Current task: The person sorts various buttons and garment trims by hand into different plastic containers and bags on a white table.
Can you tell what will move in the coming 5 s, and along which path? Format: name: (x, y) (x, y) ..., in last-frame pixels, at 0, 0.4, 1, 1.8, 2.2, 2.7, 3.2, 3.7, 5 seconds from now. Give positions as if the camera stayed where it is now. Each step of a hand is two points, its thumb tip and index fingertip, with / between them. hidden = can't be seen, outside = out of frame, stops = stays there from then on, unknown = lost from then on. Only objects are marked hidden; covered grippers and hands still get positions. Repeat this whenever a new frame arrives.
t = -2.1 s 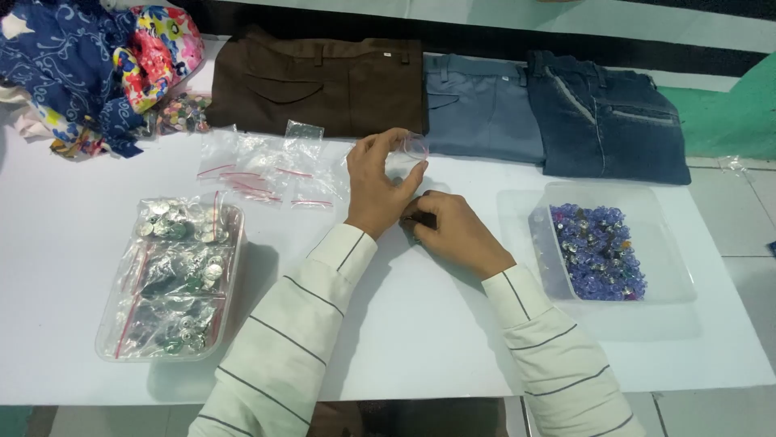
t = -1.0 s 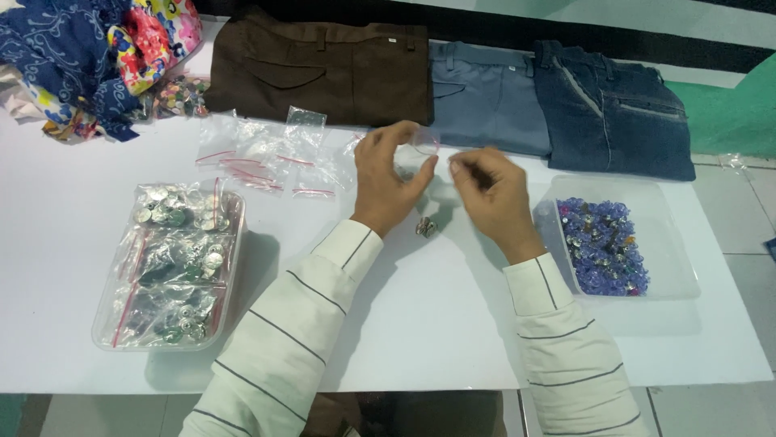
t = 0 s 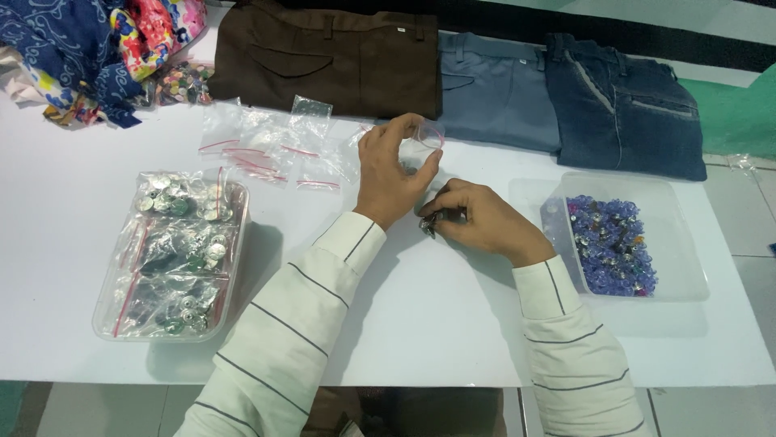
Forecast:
small clear zip bag: (421, 146) (421, 148) (441, 165) (418, 152) (421, 155) (421, 157) (442, 172) (444, 178) (442, 218)
third pinch of silver-green buttons: (428, 229) (428, 229) (428, 229) (432, 206) (440, 198) (454, 168) (457, 157) hidden hidden
left hand: (440, 152)/(423, 122) (440, 156)/(425, 123) (459, 173)/(451, 135) (438, 156)/(424, 124) (440, 159)/(425, 126) (439, 163)/(426, 129) (464, 183)/(458, 142) (455, 176)/(465, 145) (432, 228)/(434, 217)
right hand: (434, 228)/(420, 215) (441, 214)/(430, 207) (471, 151)/(471, 134) (440, 197)/(434, 191) (452, 197)/(440, 182) (457, 175)/(449, 169) (472, 156)/(466, 149) (464, 166)/(461, 166) (441, 224)/(442, 188)

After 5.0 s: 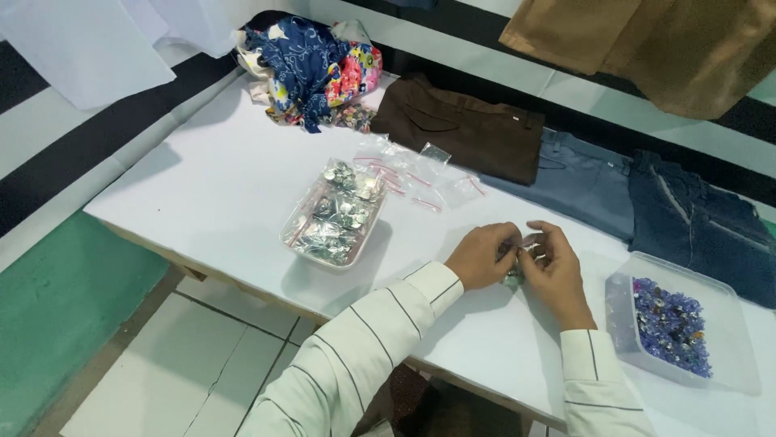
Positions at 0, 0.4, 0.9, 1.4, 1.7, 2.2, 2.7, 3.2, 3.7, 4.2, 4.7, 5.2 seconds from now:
small clear zip bag: (515, 260) (514, 263) (472, 247) (340, 191) (338, 188) (344, 178) stops
left hand: (512, 253)/(516, 246) (514, 267)/(521, 234) (454, 265)/(456, 235) (322, 184)/(309, 162) (305, 176)/(304, 164) (311, 202)/(319, 182) (435, 302)/(438, 268) (460, 310)/(448, 274) (465, 306)/(453, 276) (465, 306)/(454, 276) (459, 298)/(459, 263) (547, 315)/(576, 314)
right hand: (521, 252)/(528, 225) (518, 262)/(523, 259) (494, 260)/(492, 263) (359, 210)/(360, 214) (351, 205)/(364, 211) (333, 225)/(338, 195) (449, 243)/(471, 229) (471, 243)/(484, 229) (479, 244)/(489, 228) (482, 249)/(490, 232) (481, 248)/(493, 230) (579, 329)/(557, 327)

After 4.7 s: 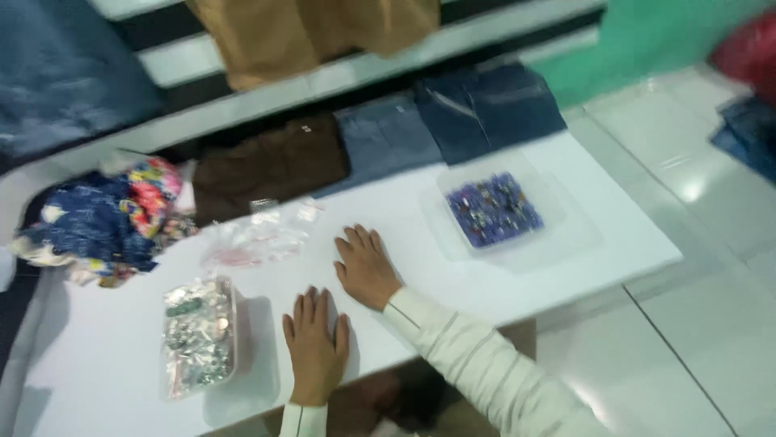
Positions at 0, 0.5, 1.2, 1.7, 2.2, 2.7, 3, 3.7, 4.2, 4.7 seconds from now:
dark brown button: hidden hidden hidden hidden hidden hidden hidden (480, 172) (464, 158) (465, 164)
left hand: (342, 317)/(325, 290) (396, 286)/(414, 268) (434, 199)/(450, 189) (433, 200)/(450, 189) (434, 201)/(448, 189) (435, 202)/(449, 188) (434, 203)/(448, 188) (431, 199)/(442, 185) (457, 164)/(462, 152) (462, 171)/(464, 162)
right hand: (336, 263)/(337, 240) (418, 281)/(410, 287) (497, 189)/(486, 186) (493, 199)/(486, 194) (486, 205)/(478, 188) (476, 200)/(473, 187) (488, 204)/(487, 194) (480, 175)/(476, 169) (469, 162)/(464, 153) (470, 171)/(463, 162)

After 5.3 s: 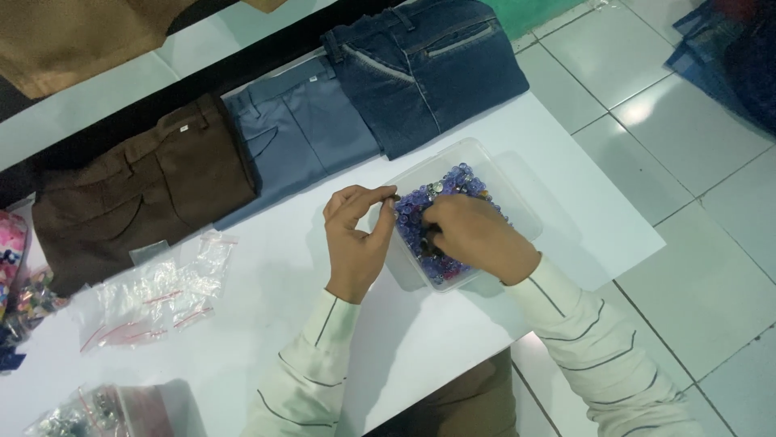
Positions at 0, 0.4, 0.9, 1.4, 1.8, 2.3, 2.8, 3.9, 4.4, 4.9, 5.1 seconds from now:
dark brown button: (395, 198) (396, 201) (379, 221) (271, 273) (275, 276) (274, 281) (283, 280) stops
dark brown button: hidden (431, 207) (411, 207) (294, 263) (280, 272) (282, 276) (289, 276) stops
dark brown button: hidden hidden hidden hidden hidden hidden hidden hidden hidden (443, 200) (419, 210)
left hand: (388, 201)/(396, 188) (389, 206)/(392, 196) (374, 232)/(376, 222) (260, 285)/(262, 275) (265, 288)/(266, 278) (262, 294)/(264, 282) (303, 306)/(301, 324) (422, 219)/(434, 213) (400, 217)/(410, 214) (400, 221)/(410, 214) (410, 223)/(416, 211)
right hand: (440, 238)/(431, 232) (438, 212)/(428, 200) (407, 221)/(405, 207) (289, 274)/(283, 266) (272, 278)/(268, 273) (280, 279)/(273, 274) (320, 310)/(338, 320) (492, 205)/(489, 209) (466, 210)/(461, 205) (447, 204)/(442, 194) (439, 214)/(429, 204)

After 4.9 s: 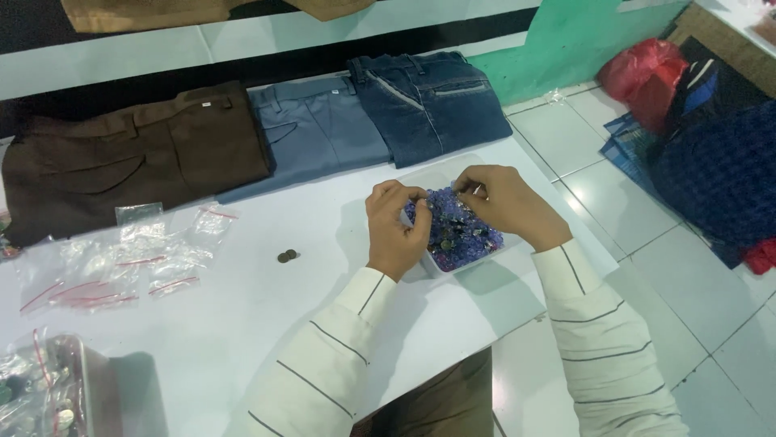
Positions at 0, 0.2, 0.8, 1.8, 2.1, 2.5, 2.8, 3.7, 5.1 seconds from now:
dark brown button: (456, 192) (439, 193) (436, 195) (438, 196) (436, 196) (433, 195) (415, 204) (278, 274) (288, 272)
dark brown button: hidden hidden hidden (449, 197) (443, 194) (441, 194) (423, 201) (296, 267) (299, 266)
left hand: (421, 200)/(429, 196) (430, 202)/(436, 193) (434, 197)/(435, 194) (435, 199)/(436, 197) (434, 199)/(436, 196) (431, 199)/(434, 193) (416, 210)/(418, 202) (274, 280)/(277, 273) (278, 275)/(273, 269)
right hand: (461, 194)/(455, 188) (455, 200)/(446, 191) (452, 202)/(444, 192) (455, 204)/(448, 193) (448, 206)/(440, 192) (442, 203)/(438, 187) (425, 210)/(420, 197) (300, 271)/(293, 265) (307, 268)/(302, 265)

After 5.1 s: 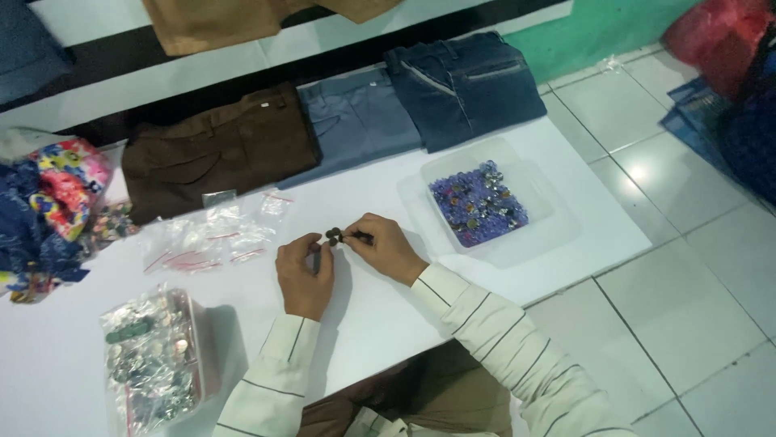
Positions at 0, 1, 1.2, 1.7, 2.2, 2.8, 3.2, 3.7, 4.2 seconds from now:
small shiny button: hidden hidden hidden hidden (462, 199) (480, 169) (477, 166) (470, 175) hidden
left hand: (324, 244)/(320, 239) (449, 211)/(461, 202) (444, 211)/(456, 201) (446, 212)/(455, 205) (446, 212)/(455, 206) (462, 182)/(465, 178) (473, 170)/(477, 165) (468, 186)/(467, 168) (442, 188)/(453, 180)
right hand: (347, 238)/(343, 236) (480, 204)/(487, 231) (500, 181)/(482, 173) (484, 202)/(472, 194) (478, 210)/(471, 207) (483, 169)/(478, 167) (486, 163)/(481, 167) (490, 170)/(481, 162) (479, 191)/(469, 186)

